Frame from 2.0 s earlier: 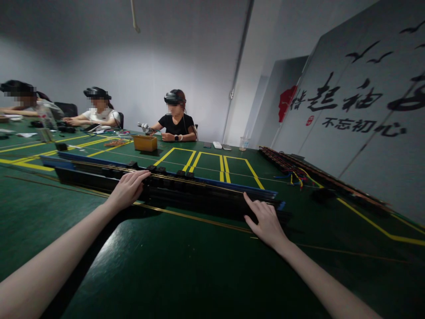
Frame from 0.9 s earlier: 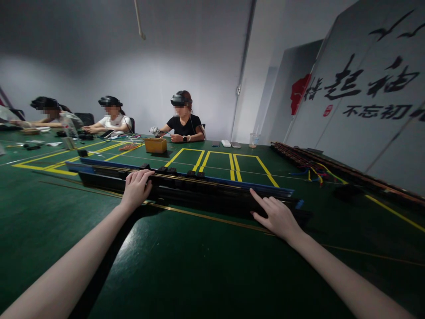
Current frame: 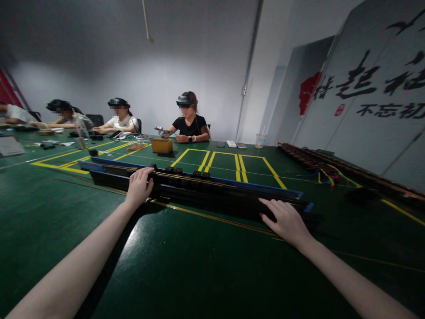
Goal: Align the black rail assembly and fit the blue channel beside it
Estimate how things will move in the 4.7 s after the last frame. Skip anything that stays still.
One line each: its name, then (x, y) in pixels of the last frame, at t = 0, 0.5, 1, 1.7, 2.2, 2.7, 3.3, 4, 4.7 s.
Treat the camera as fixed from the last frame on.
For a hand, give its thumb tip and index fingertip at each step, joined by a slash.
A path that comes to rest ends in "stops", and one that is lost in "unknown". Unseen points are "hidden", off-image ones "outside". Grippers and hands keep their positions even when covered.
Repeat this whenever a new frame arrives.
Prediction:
long thin brass rod: (242, 226) (242, 226) (242, 226) (242, 226) (240, 224) (235, 217) (224, 206) (209, 196) (212, 195)
left hand: (152, 179)/(154, 170) (159, 181)/(165, 173) (156, 179)/(159, 173) (155, 179)/(160, 171) (156, 179)/(161, 171) (159, 181)/(161, 171) (164, 191)/(171, 175) (121, 176)/(109, 167) (112, 181)/(95, 175)
right hand: (262, 212)/(259, 199) (263, 212)/(260, 199) (263, 212)/(260, 200) (258, 223)/(250, 217) (252, 225)/(254, 229) (254, 220)/(258, 225) (260, 217)/(255, 213) (278, 207)/(276, 204) (328, 208)/(334, 198)

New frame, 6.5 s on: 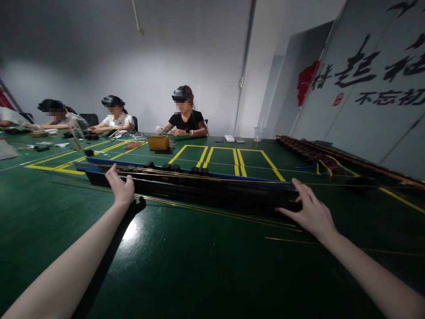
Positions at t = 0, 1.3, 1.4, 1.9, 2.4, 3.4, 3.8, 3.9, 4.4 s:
long thin brass rod: (214, 180) (227, 179) (229, 179) (232, 180) (233, 180) stops
left hand: (130, 176)/(117, 164) (214, 184)/(221, 168) (219, 186)/(225, 170) (223, 186)/(227, 174) (222, 185)/(226, 173) (209, 193)/(212, 175) stops
right hand: (278, 204)/(292, 179) (286, 197)/(304, 177) (293, 194)/(308, 178) (298, 193)/(307, 179) (299, 193)/(304, 181) (285, 198)/(289, 184) (276, 207)/(284, 184) stops

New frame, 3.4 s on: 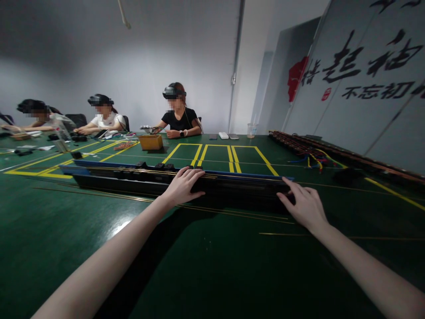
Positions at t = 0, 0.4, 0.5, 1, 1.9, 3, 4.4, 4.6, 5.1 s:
left hand: (204, 191)/(206, 173) (202, 195)/(205, 172) (202, 196)/(205, 172) (202, 193)/(205, 172) (199, 187)/(200, 172) (190, 187)/(193, 172) stops
right hand: (279, 192)/(282, 178) (270, 201)/(277, 178) (270, 201)/(278, 178) (271, 201)/(278, 177) (270, 200)/(270, 180) (310, 186)/(305, 183) (307, 185)/(306, 182) (305, 185)/(306, 182) (296, 186)/(294, 180)

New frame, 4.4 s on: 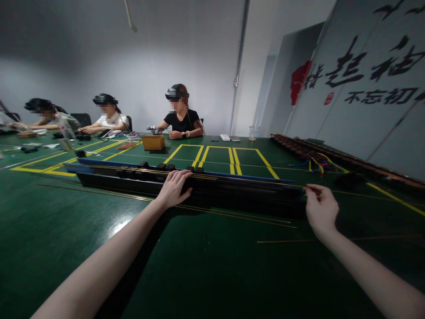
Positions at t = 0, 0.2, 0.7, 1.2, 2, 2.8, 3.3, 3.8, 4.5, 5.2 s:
left hand: (190, 187)/(193, 174) (190, 187)/(193, 174) (191, 190)/(192, 172) (183, 191)/(183, 170) (179, 189)/(180, 170) (170, 186)/(171, 169) (169, 186)/(169, 170) (163, 185)/(163, 169) (166, 186)/(166, 169) (172, 188)/(174, 170)
right hand: (307, 189)/(307, 185) (305, 188)/(306, 185) (296, 189)/(294, 184) (295, 189)/(292, 184) (284, 193)/(280, 183) (280, 194)/(275, 183) (303, 189)/(297, 184) (308, 188)/(300, 182) (299, 188)/(292, 182) (296, 189)/(293, 184)

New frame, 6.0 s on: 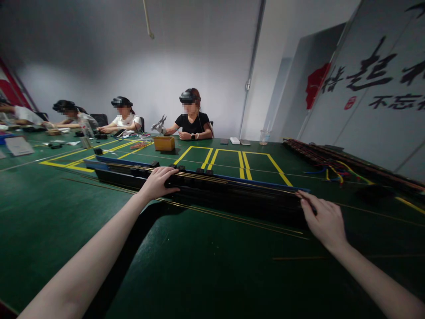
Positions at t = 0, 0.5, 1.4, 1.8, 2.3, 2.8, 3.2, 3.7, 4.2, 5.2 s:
long thin brass rod: (234, 182) (233, 182) (231, 183) (230, 183) (229, 182) (226, 180) (225, 180) (221, 181) (221, 180) (216, 179)
left hand: (179, 188)/(179, 171) (167, 185)/(166, 169) (160, 183)/(157, 168) (158, 185)/(158, 167) (158, 184)/(158, 167) (148, 172)/(148, 166) (139, 171)/(141, 164) (135, 168)/(137, 163) (134, 167)/(136, 162) (168, 180)/(174, 170)
right hand: (304, 201)/(298, 193) (337, 202)/(336, 196) (326, 201)/(331, 197) (324, 200)/(332, 197) (314, 199)/(315, 194) (300, 203)/(296, 193) (295, 204)/(291, 192) (292, 204)/(287, 192) (308, 198)/(305, 194) (288, 205)/(284, 193)

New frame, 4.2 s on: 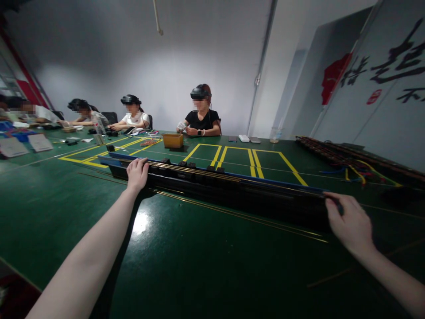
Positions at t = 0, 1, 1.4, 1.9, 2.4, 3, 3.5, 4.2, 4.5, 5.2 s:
long thin brass rod: (232, 178) (227, 177) (225, 177) (223, 177) (215, 175) (215, 176) (209, 175) (206, 174) stops
left hand: (146, 164)/(147, 159) (179, 177)/(184, 167) (169, 169)/(171, 166) (178, 177)/(183, 168) (168, 168)/(170, 165) (176, 175)/(182, 167) (168, 170)/(171, 165) (174, 173)/(177, 167) (167, 170)/(169, 165) (176, 175)/(179, 167)
right hand: (328, 200)/(323, 195) (306, 206)/(300, 193) (300, 210)/(294, 204) (300, 210)/(294, 204) (296, 213)/(294, 205) (296, 214)/(294, 205) (300, 210)/(294, 205) (297, 211)/(294, 205) (296, 212)/(295, 205) (295, 211)/(307, 188)

